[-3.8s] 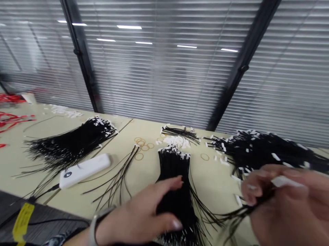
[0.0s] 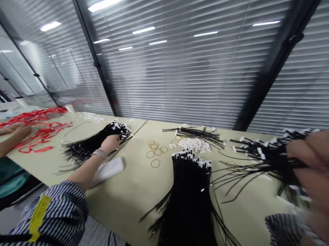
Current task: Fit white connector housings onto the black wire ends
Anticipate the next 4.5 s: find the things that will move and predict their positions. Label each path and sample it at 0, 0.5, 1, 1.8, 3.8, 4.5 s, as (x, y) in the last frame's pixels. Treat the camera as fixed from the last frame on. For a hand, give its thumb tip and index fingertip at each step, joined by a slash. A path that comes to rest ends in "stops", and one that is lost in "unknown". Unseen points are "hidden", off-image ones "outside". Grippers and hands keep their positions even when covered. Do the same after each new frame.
small bunch of black wire harnesses: hidden hidden hidden (217, 143) hidden (211, 151)
black wire harness with white connector: hidden hidden (116, 119) (207, 140) hidden hidden
black wire harness with white connector: hidden hidden hidden hidden (122, 121) (165, 140)
left hand: (123, 141)/(121, 140) (123, 137)/(121, 135) (118, 115)/(118, 115) (211, 136)/(199, 144) (111, 98)/(116, 99) (164, 127)/(171, 111)

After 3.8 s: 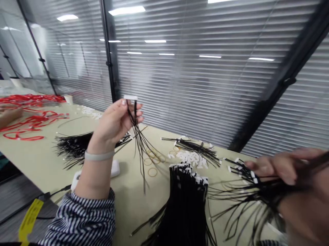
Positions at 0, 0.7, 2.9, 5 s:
small bunch of black wire harnesses: hidden (221, 173) (322, 209) (300, 187)
black wire harness with white connector: (135, 126) (182, 155) hidden hidden
left hand: (128, 102)/(134, 105) (184, 143)/(190, 128) (130, 124)/(129, 124) (120, 141)/(116, 138)

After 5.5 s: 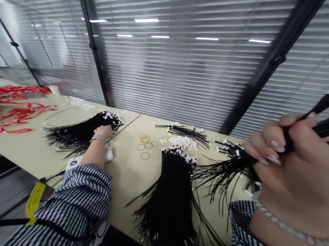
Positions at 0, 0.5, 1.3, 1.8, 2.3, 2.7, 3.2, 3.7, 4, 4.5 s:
small bunch of black wire harnesses: (267, 150) (256, 142) (258, 148) (261, 148) (264, 147) (232, 144) (208, 131) (190, 126) (203, 123) (185, 129)
black wire harness with white connector: hidden hidden hidden hidden (78, 58) (157, 85) (191, 124) hidden hidden hidden
right hand: (289, 112)/(284, 125) (258, 117)/(253, 125) (266, 127)/(272, 131) unknown

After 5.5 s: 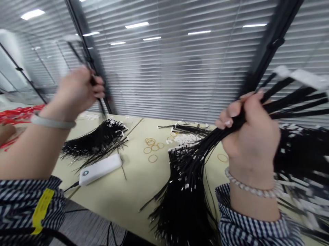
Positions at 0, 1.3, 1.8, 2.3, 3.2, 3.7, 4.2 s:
small bunch of black wire harnesses: (239, 122) (205, 171) hidden hidden hidden hidden hidden
black wire harness with white connector: hidden hidden (109, 124) (54, 89) hidden hidden hidden
right hand: (249, 92)/(243, 102) (197, 159)/(198, 155) (205, 164)/(218, 153) (201, 161)/(201, 151) (197, 178)/(212, 162) (211, 176)/(218, 163) (231, 175)/(227, 162)

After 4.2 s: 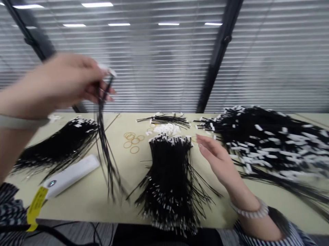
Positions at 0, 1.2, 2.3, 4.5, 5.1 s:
thick bundle of black wires with white connectors: (170, 179) (170, 179) (170, 179) (167, 179) (161, 180)
fanned bundle of black wires with white connectors: (62, 145) (62, 145) hidden (63, 136) (63, 136)
left hand: (110, 70)/(108, 82) (122, 138)/(112, 123) unknown
right hand: (200, 147)/(197, 139) (176, 166)/(184, 153) (178, 169)/(181, 155) (170, 162)/(163, 161) (155, 193)/(169, 154)

